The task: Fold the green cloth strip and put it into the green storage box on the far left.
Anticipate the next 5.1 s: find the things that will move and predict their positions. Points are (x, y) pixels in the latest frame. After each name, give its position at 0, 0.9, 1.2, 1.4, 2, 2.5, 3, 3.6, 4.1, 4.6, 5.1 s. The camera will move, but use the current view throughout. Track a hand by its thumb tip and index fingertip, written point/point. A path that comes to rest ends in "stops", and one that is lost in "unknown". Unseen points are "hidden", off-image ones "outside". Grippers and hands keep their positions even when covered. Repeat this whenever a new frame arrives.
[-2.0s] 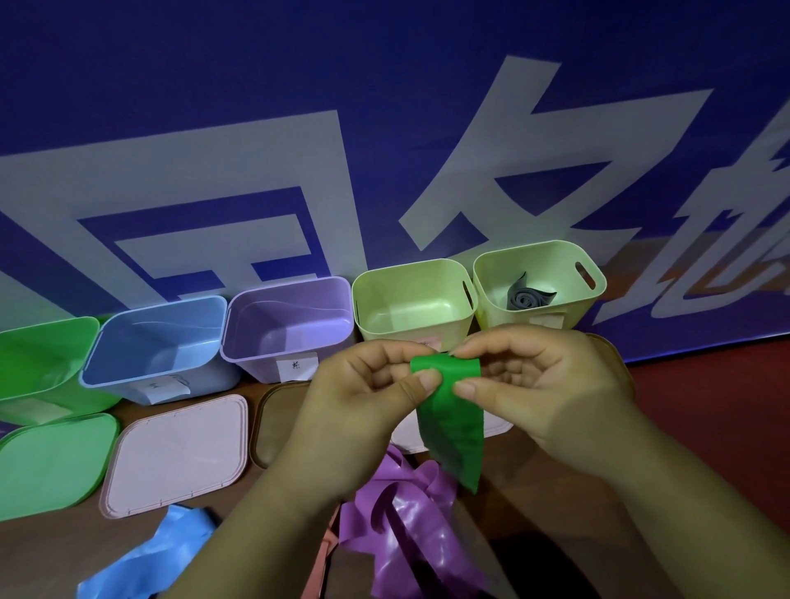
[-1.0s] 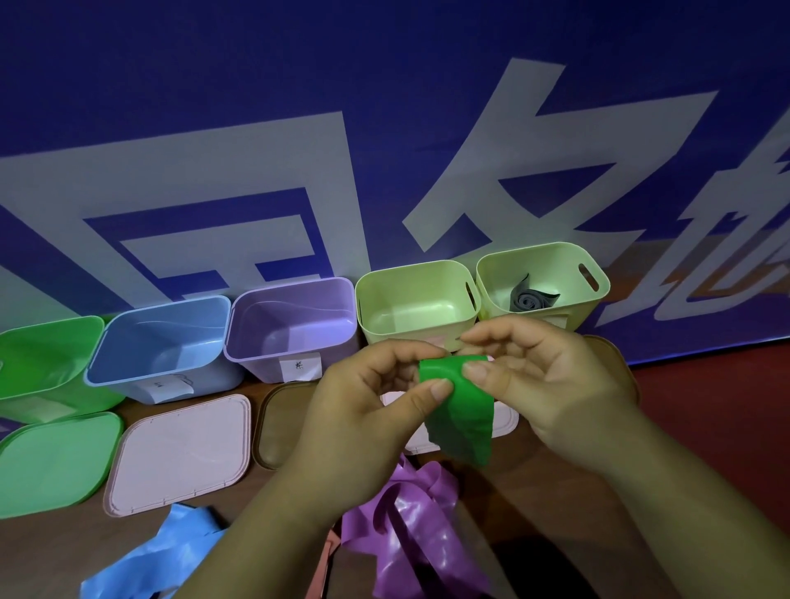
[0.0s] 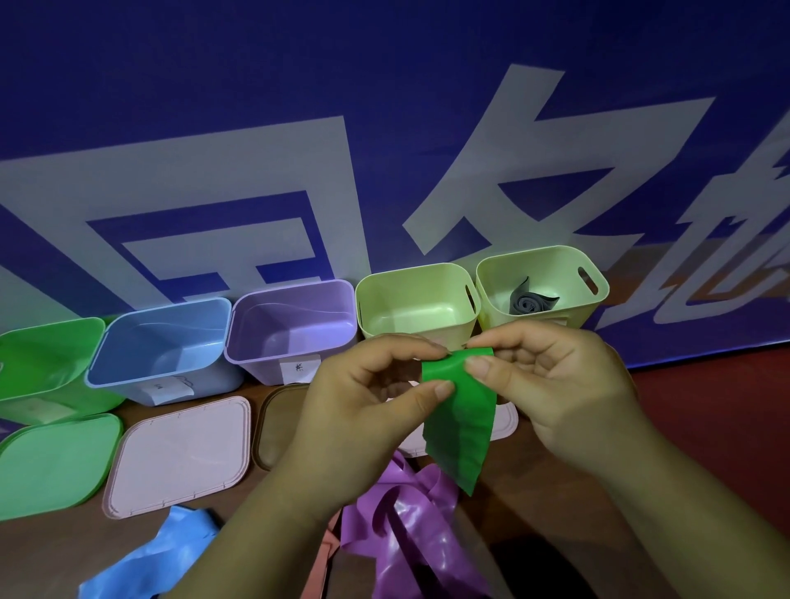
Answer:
left hand: (444, 391)/(445, 354) (440, 372)/(443, 343) (451, 395)/(446, 341) (441, 385)/(440, 341) (434, 371)/(440, 343) (452, 409)/(449, 355) (442, 400)/(444, 359) (446, 386)/(446, 348) (450, 406)/(446, 362) (434, 395)/(444, 363) (457, 414)/(451, 358)
right hand: (476, 369)/(466, 348) (467, 386)/(463, 356) (475, 366)/(464, 350) (470, 360)/(460, 353) (467, 393)/(461, 360) (472, 381)/(465, 359) (466, 399)/(465, 363) (467, 392)/(463, 366) (479, 372)/(462, 372) (470, 419)/(465, 366) (482, 389)/(473, 365)

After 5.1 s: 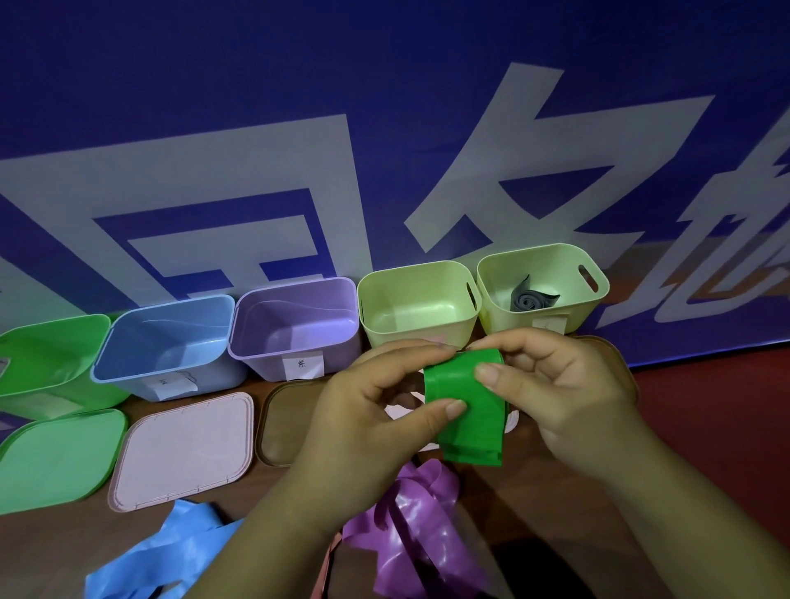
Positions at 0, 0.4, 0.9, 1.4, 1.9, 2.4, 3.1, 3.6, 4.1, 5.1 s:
green cloth strip: (468, 405) (463, 403) (449, 394) (461, 392) (453, 392) (464, 391) (445, 383) (354, 408) (173, 460) (38, 483)
left hand: (457, 403)/(452, 348) (451, 397)/(444, 347) (441, 382)/(437, 353) (447, 392)/(441, 341) (434, 385)/(438, 352) (447, 386)/(447, 348) (426, 390)/(427, 351) (322, 415)/(323, 376) (103, 480)/(115, 442) outside
right hand: (482, 380)/(473, 357) (479, 372)/(462, 349) (468, 385)/(456, 345) (467, 366)/(466, 350) (474, 384)/(459, 339) (471, 371)/(462, 348) (451, 395)/(449, 340) (356, 418)/(344, 380) (145, 475)/(137, 437) (10, 500)/outside

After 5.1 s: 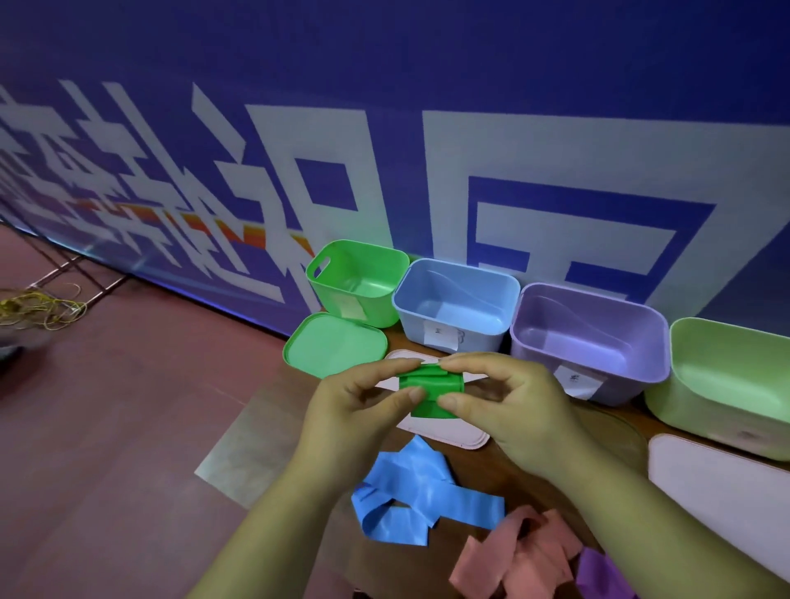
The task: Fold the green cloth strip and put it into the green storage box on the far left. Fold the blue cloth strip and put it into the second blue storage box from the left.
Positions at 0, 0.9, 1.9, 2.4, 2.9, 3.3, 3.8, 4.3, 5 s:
green cloth strip: (431, 390) (310, 291) (365, 295) (373, 286) stops
blue cloth strip: (426, 494) (426, 494) (426, 494) (426, 494) (426, 494) (405, 473) (402, 461) (366, 413) (337, 386)
left hand: (421, 392)/(429, 362) (294, 283)/(297, 267) (321, 275)/(324, 276) (319, 307)/(323, 294) (373, 440)/(383, 418) (391, 493)/(398, 455) (367, 469)/(383, 451) (381, 438)/(384, 421) (363, 388)/(362, 383)
right hand: (442, 402)/(442, 367) (300, 285)/(301, 267) (359, 290)/(365, 284) (366, 307)/(385, 288) (425, 464)/(446, 436) (449, 510)/(463, 478) (456, 493)/(460, 488) (391, 426)/(387, 406) (381, 393)/(375, 364)

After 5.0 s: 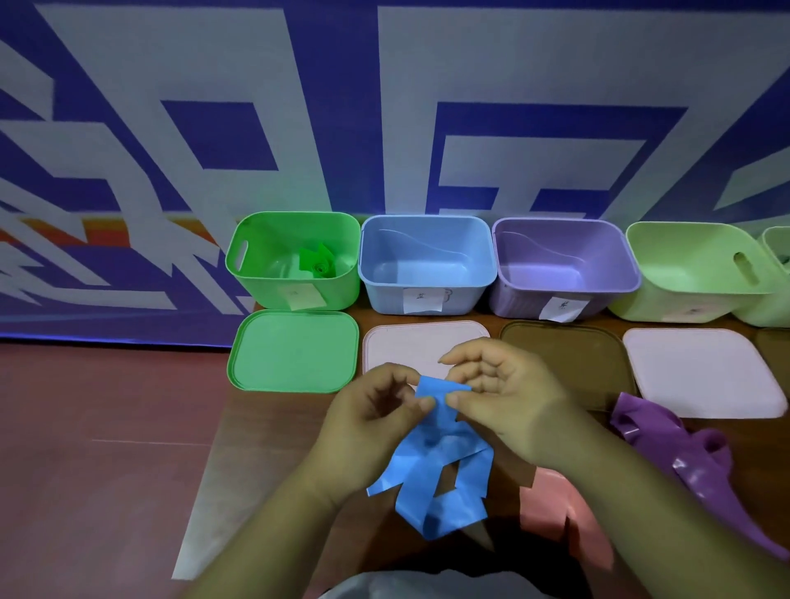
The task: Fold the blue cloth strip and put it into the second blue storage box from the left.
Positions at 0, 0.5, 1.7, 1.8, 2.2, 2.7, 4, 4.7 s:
blue cloth strip: (434, 422) (337, 438) (320, 426) (331, 412) (371, 342) (380, 384) (350, 430) (357, 399)
blue cloth strip: hidden (391, 464) (387, 418) (385, 410) (366, 384) (376, 404) hidden hidden
blue cloth strip: (438, 506) (438, 506) (438, 506) (438, 506) (438, 506) (438, 506) (429, 489) (444, 453)
left hand: (429, 402)/(421, 396) (320, 417)/(326, 417) (302, 384)/(305, 396) (313, 369)/(317, 379) (333, 345)/(351, 346) (340, 350)/(361, 356) (334, 410)/(348, 403) (345, 373)/(355, 365)
right hand: (450, 400)/(444, 370) (419, 452)/(412, 444) (375, 395)/(368, 374) (376, 379)/(375, 369) (373, 364)/(371, 358) (377, 358)/(384, 346) (447, 427)/(455, 415) (414, 416)/(415, 413)

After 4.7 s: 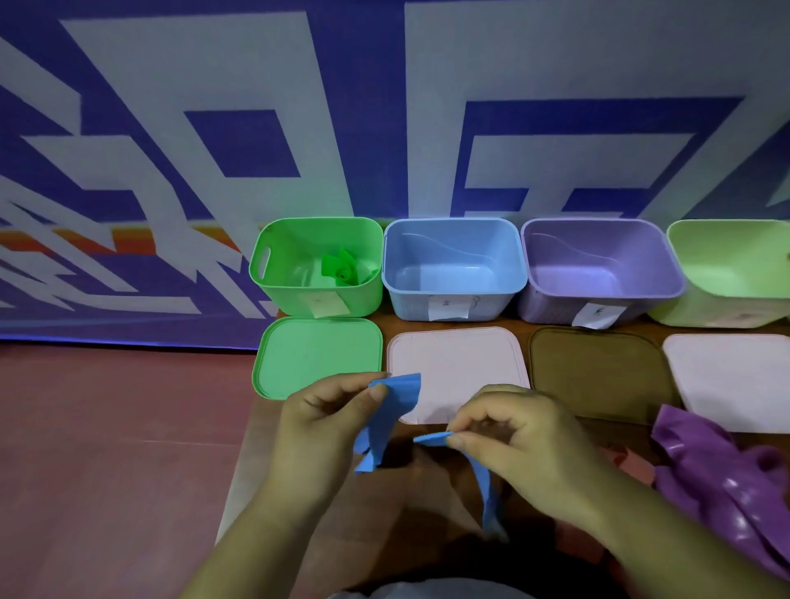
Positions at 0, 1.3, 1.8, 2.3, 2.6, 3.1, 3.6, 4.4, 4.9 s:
blue cloth strip: (386, 414) (443, 427) (455, 429) (492, 431) (500, 432) (567, 438) (608, 449) (573, 429) (588, 437)
left hand: (377, 391)/(388, 385) (427, 399)/(429, 360) (441, 381)/(457, 360) (466, 390)/(485, 367) (479, 386)/(492, 359) (538, 408)/(551, 373) (585, 408)/(591, 368) (548, 373)/(549, 355) (570, 402)/(567, 363)
right hand: (451, 439)/(453, 437) (468, 382)/(474, 374) (479, 363)/(489, 350) (504, 393)/(513, 375) (514, 415)/(519, 364) (572, 399)/(585, 382) (609, 394)/(607, 383) (585, 400)/(596, 373) (592, 384)/(604, 342)

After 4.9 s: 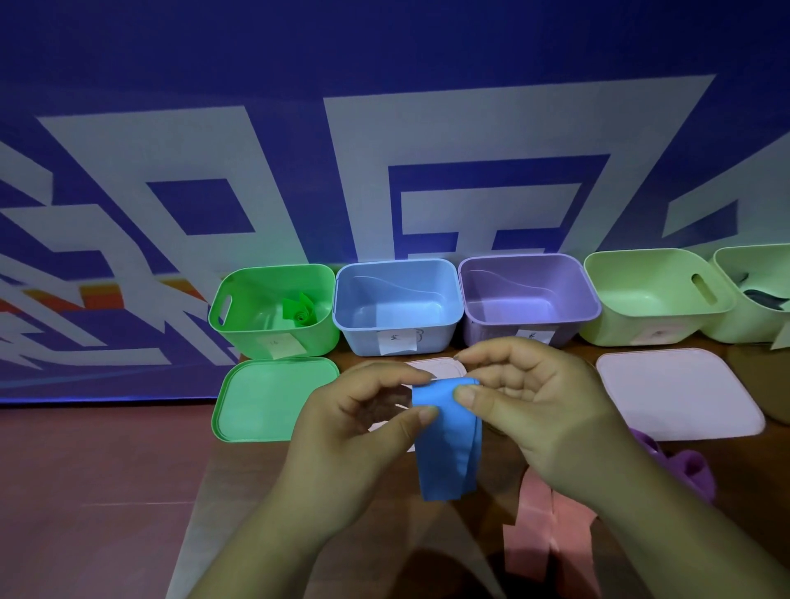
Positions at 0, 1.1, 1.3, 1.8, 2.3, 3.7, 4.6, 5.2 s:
blue cloth strip: (447, 436) (437, 426) (440, 419) (439, 425) (427, 423) (429, 423) (438, 406) (425, 411)
left hand: (430, 408)/(430, 376) (418, 401)/(424, 368) (437, 412)/(428, 374) (433, 411)/(427, 375) (426, 395)/(416, 366) (422, 395)/(422, 368) (431, 408)/(425, 355) (414, 388)/(420, 361)
right hand: (455, 393)/(457, 358) (447, 404)/(446, 373) (448, 394)/(452, 367) (450, 382)/(450, 379) (440, 415)/(443, 367) (443, 418)/(441, 371) (459, 381)/(445, 362) (444, 395)/(443, 359)

